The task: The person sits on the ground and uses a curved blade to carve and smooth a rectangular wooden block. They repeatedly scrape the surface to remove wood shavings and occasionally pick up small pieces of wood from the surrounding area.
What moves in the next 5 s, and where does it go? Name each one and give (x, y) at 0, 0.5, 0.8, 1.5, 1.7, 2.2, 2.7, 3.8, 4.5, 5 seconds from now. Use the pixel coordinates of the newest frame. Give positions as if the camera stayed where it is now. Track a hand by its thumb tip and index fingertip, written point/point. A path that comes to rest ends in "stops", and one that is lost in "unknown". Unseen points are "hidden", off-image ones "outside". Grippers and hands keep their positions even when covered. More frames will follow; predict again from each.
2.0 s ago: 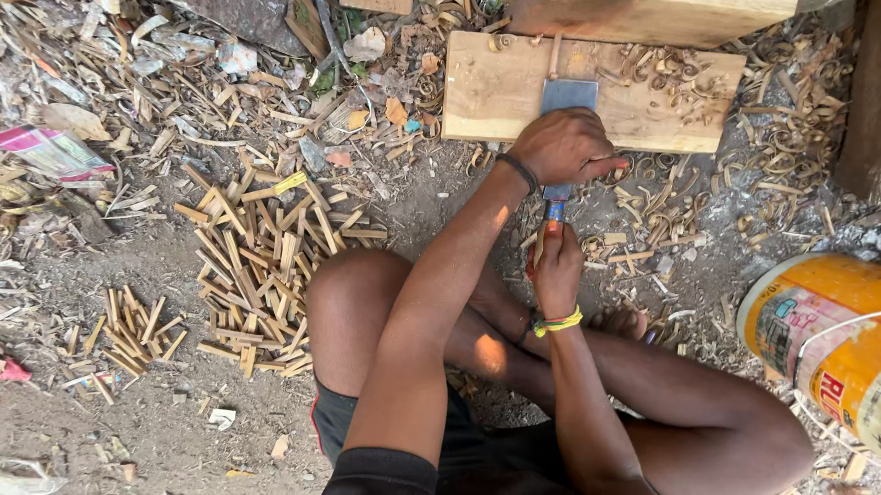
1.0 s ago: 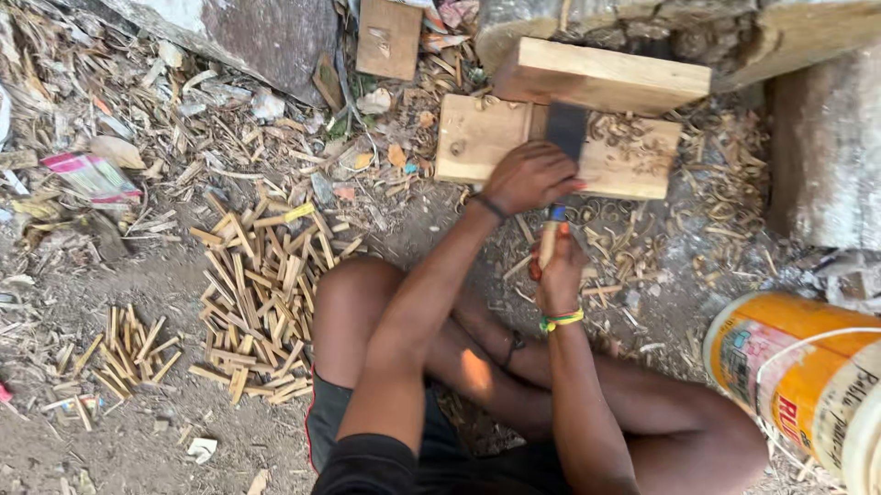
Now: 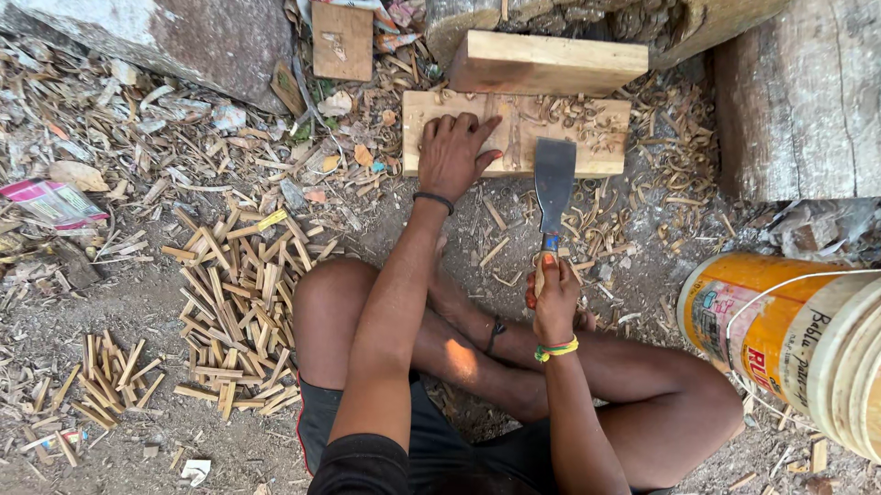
wide-blade chisel with wooden handle: (552, 223) (526, 223) (514, 224) (504, 225) (502, 219) (509, 177) (555, 191) (520, 213) (516, 206) (515, 197)
small wooden stick: (489, 115) (503, 85) stops
left hand: (498, 154)/(496, 117) (557, 194)/(559, 140) (563, 208)/(558, 180) (546, 192)/(540, 187) (543, 187)/(539, 180) (550, 141)/(548, 138) (610, 175)/(593, 170) (563, 187)/(563, 171) (536, 169)/(566, 151) (537, 161)/(560, 150)
right hand: (551, 256)/(540, 267) (528, 257)/(517, 270) (520, 252)/(510, 268) (504, 258)/(499, 274) (500, 249)/(495, 266) (507, 201)/(498, 222) (557, 219)/(537, 234) (528, 243)/(519, 256) (518, 236)/(511, 254) (517, 224)/(510, 244)

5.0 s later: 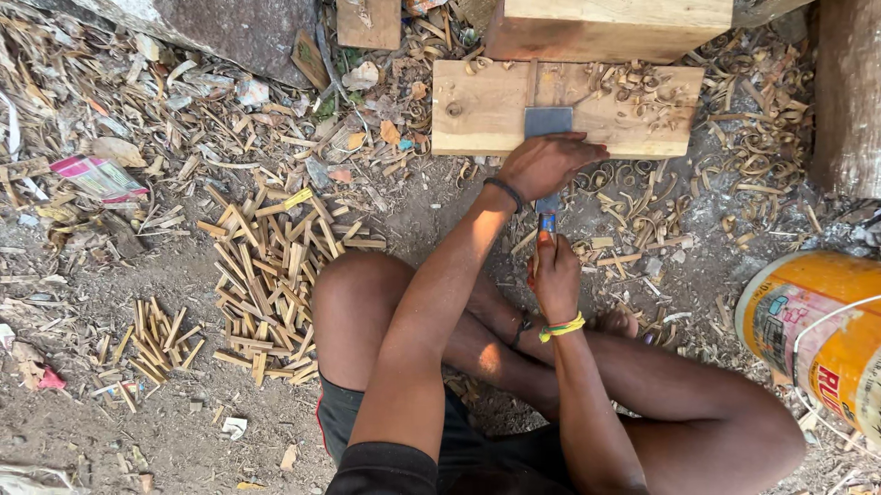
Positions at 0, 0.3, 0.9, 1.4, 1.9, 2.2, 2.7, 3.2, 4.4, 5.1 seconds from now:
wide-blade chisel with wooden handle: (548, 203) (548, 191) (565, 176) (641, 220) (619, 227) (608, 226) (605, 225) (578, 227) (563, 209) (591, 185)
small wooden stick: (533, 84) (533, 84) (533, 84) (533, 84) (553, 113) (552, 109) (540, 112) (543, 100) stops
left hand: (577, 163)/(605, 153) (580, 153)/(605, 142) (603, 131)/(630, 126) (516, 135)/(507, 94) (554, 149)/(556, 119) (554, 149)/(557, 117) (541, 135)/(544, 90) (628, 207)/(635, 146) (607, 168)/(614, 164) (642, 172)/(643, 163)
right hand: (546, 235)/(537, 255) (544, 224)/(534, 241) (548, 201)/(535, 217) (629, 241)/(614, 252) (607, 265)/(597, 274) (597, 262)/(587, 274) (593, 264)/(585, 273) (581, 265)/(564, 274) (562, 238)/(547, 255) (600, 220)/(567, 231)

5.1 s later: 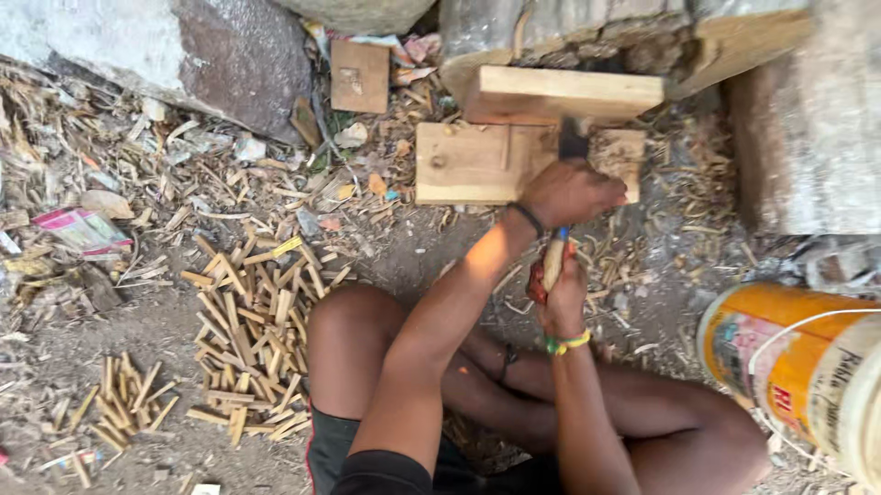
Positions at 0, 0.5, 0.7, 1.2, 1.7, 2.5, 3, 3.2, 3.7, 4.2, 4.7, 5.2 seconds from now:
wide-blade chisel with wooden handle: (564, 213) (560, 252) (559, 250) (551, 249) (552, 248) (539, 235) (538, 186) (537, 191) (733, 293) (685, 338) (652, 342) (653, 345)
small wooden stick: (505, 147) (505, 147) (505, 147) (505, 147) (505, 147) (505, 147) hidden hidden hidden (514, 222) (298, 365) (128, 443)
left hand: (608, 200)/(608, 192) (605, 223)/(596, 219) (601, 224)/(596, 218) (594, 223)/(589, 216) (595, 223)/(591, 214) (576, 200)/(594, 182) (576, 142)/(593, 124) (572, 155)/(588, 127) (538, 170)/(525, 148) (502, 217)/(503, 205) (313, 338)/(301, 327) (190, 406)/(147, 429)
right hand: (575, 245)/(546, 257) (571, 279)/(555, 291) (569, 276)/(555, 291) (562, 278)/(545, 289) (563, 276)/(544, 288) (540, 264)/(527, 280) (535, 214)/(523, 230) (546, 220)/(530, 235) (711, 329)/(680, 331) (670, 376)/(650, 378) (653, 367)/(633, 372) (654, 370)/(631, 372)

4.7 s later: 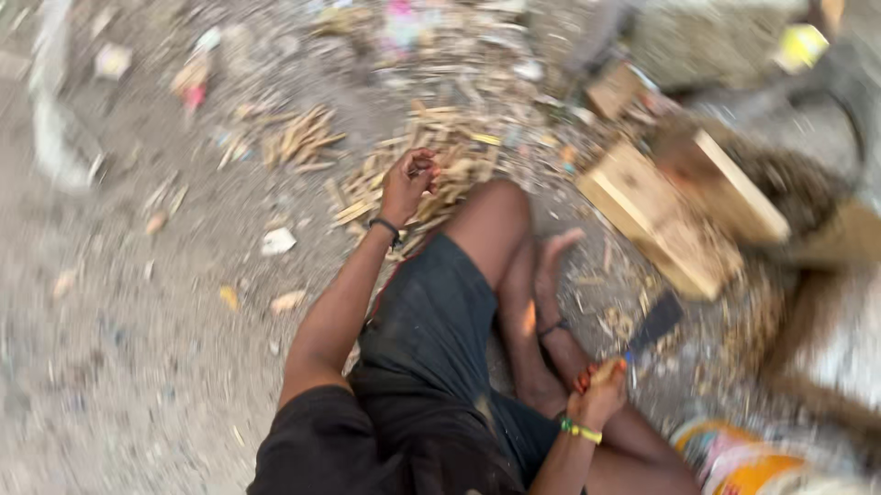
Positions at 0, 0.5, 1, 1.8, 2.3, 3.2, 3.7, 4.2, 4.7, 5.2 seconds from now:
wide-blade chisel with wooden handle: (637, 346) (642, 342) (641, 344) (621, 348) (620, 347) (597, 343) (591, 338) (595, 328) (620, 279) (598, 269)
small wooden stick: (429, 168) (259, 122) (259, 122) (259, 122) (259, 122) hidden hidden hidden hidden hidden
small wooden stick: hidden hidden hidden hidden hidden (511, 142) (552, 160) (587, 175) (619, 189) (635, 178)
left hand: (432, 172)/(430, 159) (287, 153)/(250, 137) (331, 198)/(329, 182) (355, 201)/(359, 203) (348, 198)/(349, 199) (498, 160)/(486, 153) (613, 193)/(600, 185) (626, 179)/(611, 167) (594, 202)/(592, 192) (624, 232)/(626, 198)
right hand: (627, 366)/(607, 366) (631, 363)/(609, 361) (631, 363)/(610, 361) (610, 364)/(594, 355) (609, 364)/(592, 355) (577, 364)/(562, 357) (572, 354)/(559, 349) (578, 341)/(566, 339) (601, 291)/(588, 295) (588, 287)/(570, 292)

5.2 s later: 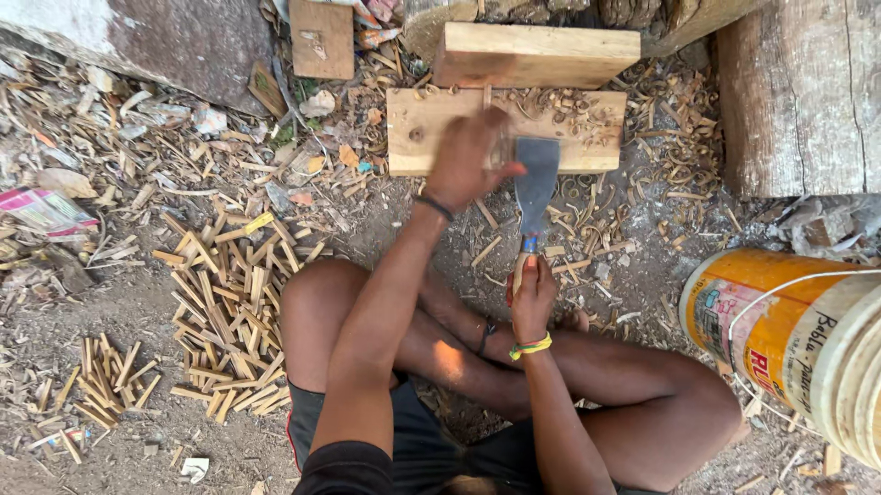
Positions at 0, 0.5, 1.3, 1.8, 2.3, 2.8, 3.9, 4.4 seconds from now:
wide-blade chisel with wooden handle: (531, 224) (513, 222) (506, 221) (506, 193) (512, 190) (518, 230) (505, 219) (505, 191)
left hand: (525, 173)/(501, 121) (562, 219)/(562, 184) (554, 197)/(566, 146) (538, 159)/(565, 127) (567, 160)/(584, 127) (565, 216)/(547, 211) (554, 192)/(538, 190) (553, 160)/(536, 160)
right hand: (532, 259)/(518, 273) (522, 252)/(506, 267) (508, 251)/(498, 264) (506, 234)/(495, 251) (529, 219)/(510, 231) (531, 255)/(518, 272) (512, 247)/(498, 264) (508, 216)/(495, 233)

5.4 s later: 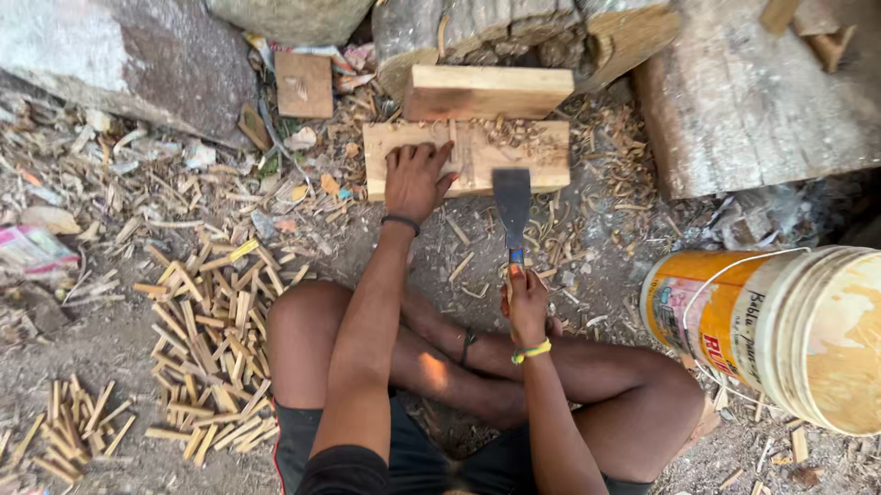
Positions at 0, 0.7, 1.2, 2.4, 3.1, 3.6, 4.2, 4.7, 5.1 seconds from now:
wide-blade chisel with wooden handle: (515, 241) (512, 237) (506, 233) (479, 224) (472, 226) (472, 184) (547, 204) (548, 229) (538, 221)
small wooden stick: (453, 142) (447, 124) stops
left hand: (454, 175)/(448, 142) (446, 160)/(432, 144) (451, 156)/(431, 137) (519, 204)/(500, 201) (510, 199)/(490, 204) (510, 155)/(502, 161) (484, 170)/(474, 145) (454, 148)/(433, 124) (457, 154)/(432, 127)
right hand: (515, 271)/(508, 282) (512, 268)/(507, 281) (514, 265)/(501, 272) (497, 254)/(484, 271) (485, 254)/(474, 270) (477, 215)/(468, 233) (549, 227)/(535, 242) (549, 256)/(540, 267) (540, 252)/(531, 266)

